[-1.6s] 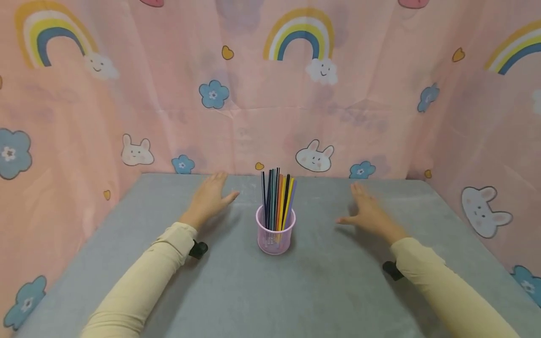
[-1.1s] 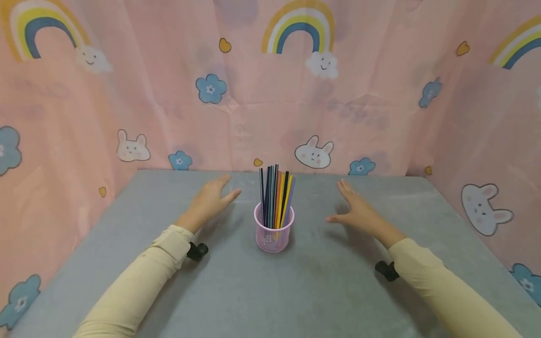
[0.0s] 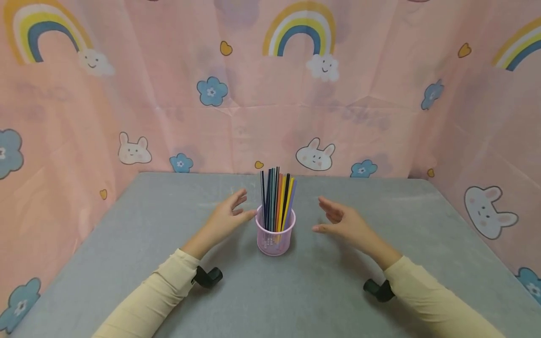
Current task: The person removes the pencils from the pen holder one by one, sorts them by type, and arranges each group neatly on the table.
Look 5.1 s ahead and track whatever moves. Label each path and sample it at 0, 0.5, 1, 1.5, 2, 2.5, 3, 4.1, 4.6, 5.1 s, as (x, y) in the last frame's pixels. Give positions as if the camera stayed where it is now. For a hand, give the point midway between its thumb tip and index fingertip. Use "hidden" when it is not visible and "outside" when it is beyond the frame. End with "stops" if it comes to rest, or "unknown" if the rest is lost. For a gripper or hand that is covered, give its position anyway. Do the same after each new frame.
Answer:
purple pencil with orange eraser: (290, 210) (290, 210) (290, 210) (290, 210) (290, 210) (290, 210) (290, 210) (295, 197) (300, 190) (309, 183)
left hand: (259, 197) (263, 205) (268, 210) stops
right hand: (322, 211) (318, 216) (315, 213) (308, 206) (304, 198) (301, 190) (299, 190) (306, 176) (312, 167) (323, 157)

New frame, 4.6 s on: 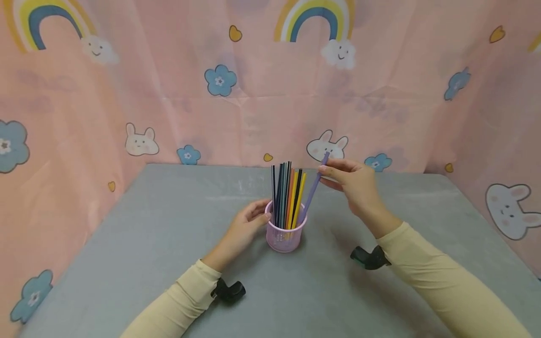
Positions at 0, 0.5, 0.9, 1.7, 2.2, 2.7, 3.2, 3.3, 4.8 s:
purple pencil with orange eraser: (314, 188) (323, 181) (333, 180) (338, 203) (335, 211) (332, 216) (331, 222) (331, 222) (326, 236)
right hand: (327, 164) (339, 154) (347, 154) (344, 174) (340, 181) (338, 187) (334, 193) (333, 194) (327, 208)

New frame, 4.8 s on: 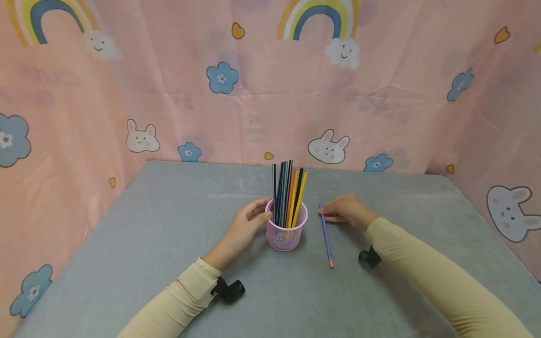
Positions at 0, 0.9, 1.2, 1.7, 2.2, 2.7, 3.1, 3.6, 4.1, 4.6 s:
right hand: (328, 208) (326, 210) (326, 210) (331, 205) (329, 194) (321, 187) (316, 187) (312, 189) (309, 185) (310, 183)

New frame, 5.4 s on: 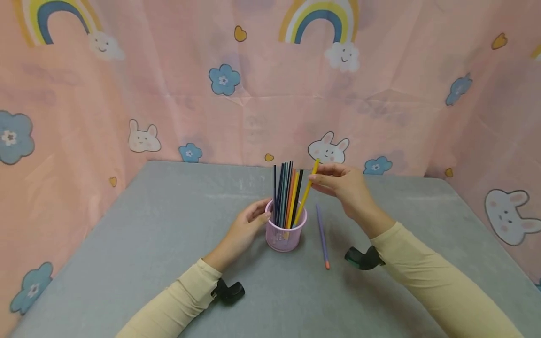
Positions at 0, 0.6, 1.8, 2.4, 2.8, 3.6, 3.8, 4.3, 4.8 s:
yellow pencil with blue eraser: (307, 192) (311, 192) (341, 200) (341, 222) (340, 229) (338, 233) stops
right hand: (317, 173) (323, 170) (349, 174) (344, 196) (341, 203) (339, 208) (339, 211) (339, 214) (333, 193)

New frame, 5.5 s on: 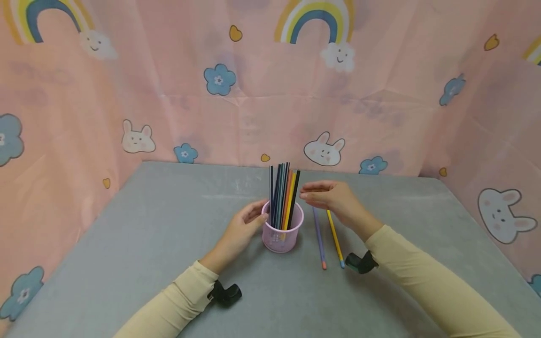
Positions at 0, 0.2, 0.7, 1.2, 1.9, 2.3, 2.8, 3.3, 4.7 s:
black pencil with white eraser: (292, 203) (292, 203) (292, 203) (292, 202) (295, 197) (299, 190) (304, 188) (315, 181) (345, 212)
right hand: (308, 191) (306, 189) (303, 188) (302, 186) (304, 179) (309, 172) (317, 168) (329, 161) (350, 186)

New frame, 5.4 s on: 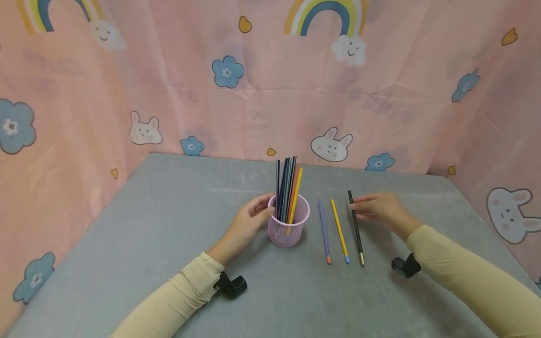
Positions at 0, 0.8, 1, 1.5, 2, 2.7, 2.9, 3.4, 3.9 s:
yellow pencil: (296, 199) (296, 199) (296, 199) (296, 199) (296, 199) (295, 199) (297, 199) (306, 195) (310, 193)
right hand: (357, 203) (353, 211) (352, 212) (332, 187) (311, 181) (305, 179) (306, 177) (320, 172) (323, 171)

